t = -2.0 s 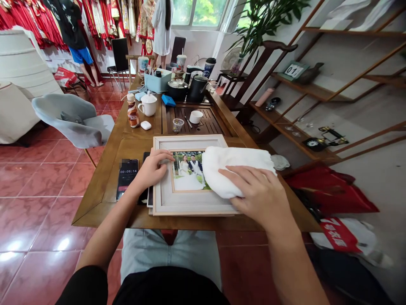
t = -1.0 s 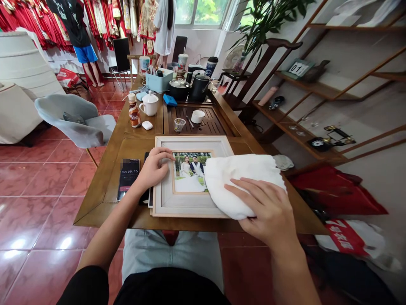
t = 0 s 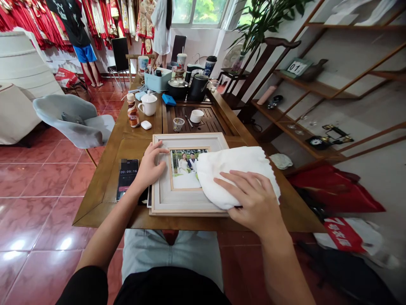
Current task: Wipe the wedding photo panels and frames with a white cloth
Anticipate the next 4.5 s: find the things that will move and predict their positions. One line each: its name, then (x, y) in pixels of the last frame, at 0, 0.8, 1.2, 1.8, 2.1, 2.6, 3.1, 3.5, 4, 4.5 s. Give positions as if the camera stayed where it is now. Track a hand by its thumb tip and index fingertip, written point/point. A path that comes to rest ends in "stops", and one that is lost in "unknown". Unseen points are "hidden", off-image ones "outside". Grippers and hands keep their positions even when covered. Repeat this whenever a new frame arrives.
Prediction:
white cloth: (236, 173) (232, 179) (203, 180) (234, 178) (204, 181) (239, 177) (198, 182) (220, 181) (227, 169) (223, 157)
right hand: (233, 196)/(215, 181) (230, 204)/(211, 191) (201, 205)/(184, 191) (232, 202)/(214, 187) (201, 205)/(185, 190) (234, 201)/(217, 186) (187, 208)/(174, 191) (211, 206)/(201, 192) (219, 189)/(210, 176) (221, 180)/(206, 167)

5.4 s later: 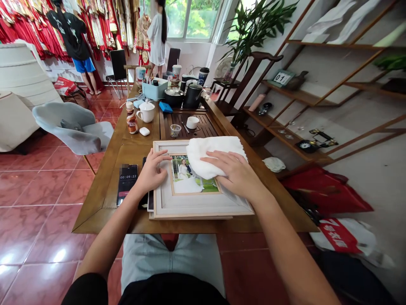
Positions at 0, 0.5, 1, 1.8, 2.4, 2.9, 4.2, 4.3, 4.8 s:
white cloth: (216, 154) (207, 150) (189, 147) (192, 148) (222, 146) (242, 187) (226, 204) (237, 202) (212, 203)
right hand: (217, 173)/(201, 161) (204, 164)/(192, 154) (188, 157)/(176, 150) (193, 159)/(178, 154) (223, 159)/(207, 154) (256, 210)/(230, 194) (204, 237)/(200, 215) (216, 234)/(213, 213) (185, 236)/(181, 213)

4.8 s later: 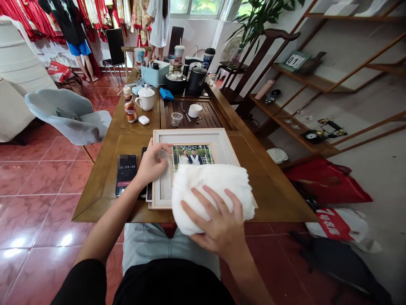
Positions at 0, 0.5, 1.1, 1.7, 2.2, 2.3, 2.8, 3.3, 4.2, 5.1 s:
white cloth: (212, 193) (211, 193) (209, 195) (197, 188) (199, 161) (201, 165) (205, 164) (208, 174) (206, 161) (220, 128)
right hand: (184, 226)/(180, 203) (187, 225)/(184, 203) (183, 228)/(178, 203) (181, 211)/(170, 195) (186, 178)/(175, 162) (193, 185)/(178, 171) (198, 182)/(180, 167) (211, 197)/(186, 183) (204, 182)/(183, 167) (217, 145)/(203, 136)

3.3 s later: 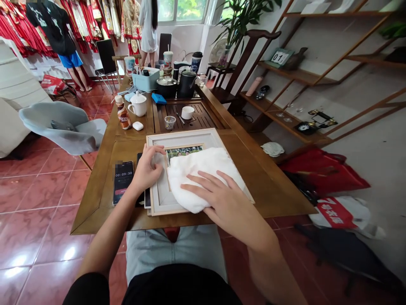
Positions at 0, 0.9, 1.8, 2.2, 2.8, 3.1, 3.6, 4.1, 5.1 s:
white cloth: (203, 176) (200, 163) (211, 130) (228, 162) (224, 152) (219, 142) (236, 175) (223, 148) (223, 176)
right hand: (208, 199)/(182, 187) (200, 184)/(179, 171) (210, 146)/(196, 139) (234, 183)/(211, 175) (225, 169)/(206, 160) (218, 158)/(203, 149) (247, 199)/(217, 188) (219, 165)/(204, 155) (216, 199)/(195, 183)

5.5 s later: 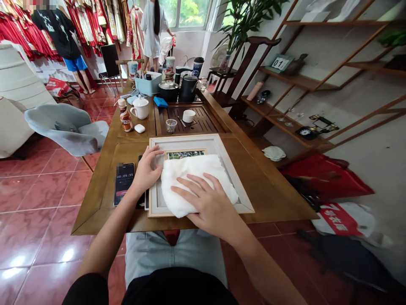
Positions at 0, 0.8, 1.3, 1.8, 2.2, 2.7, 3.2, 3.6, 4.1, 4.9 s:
white cloth: (197, 181) (202, 167) (203, 172) (203, 174) (201, 165) (201, 171) (190, 196) (199, 193) (233, 190) (230, 190)
right hand: (189, 206)/(170, 189) (195, 185)/(180, 171) (197, 193)/(182, 179) (199, 194)/(180, 181) (193, 183)/(179, 167) (205, 190)/(185, 176) (183, 225)/(164, 207) (198, 220)/(177, 205) (231, 217)/(209, 200) (226, 217)/(205, 200)

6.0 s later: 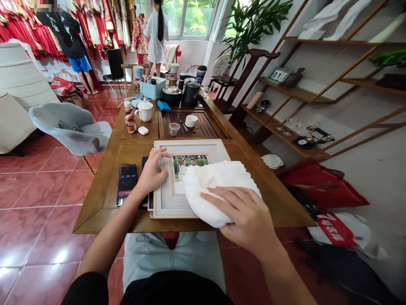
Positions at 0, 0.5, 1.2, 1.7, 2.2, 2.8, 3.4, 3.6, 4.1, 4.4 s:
white cloth: (220, 189) (192, 149) (221, 145) (190, 148) (211, 144) (243, 169) (235, 171) (230, 165) (227, 182) (226, 174)
right hand: (227, 213)/(203, 196) (192, 163)/(176, 152) (214, 158)/(201, 150) (187, 163)/(171, 156) (209, 158)/(192, 156) (241, 187)/(219, 177) (227, 189)/(211, 175) (221, 180)/(207, 166) (227, 203)/(208, 188) (216, 193)/(206, 177)

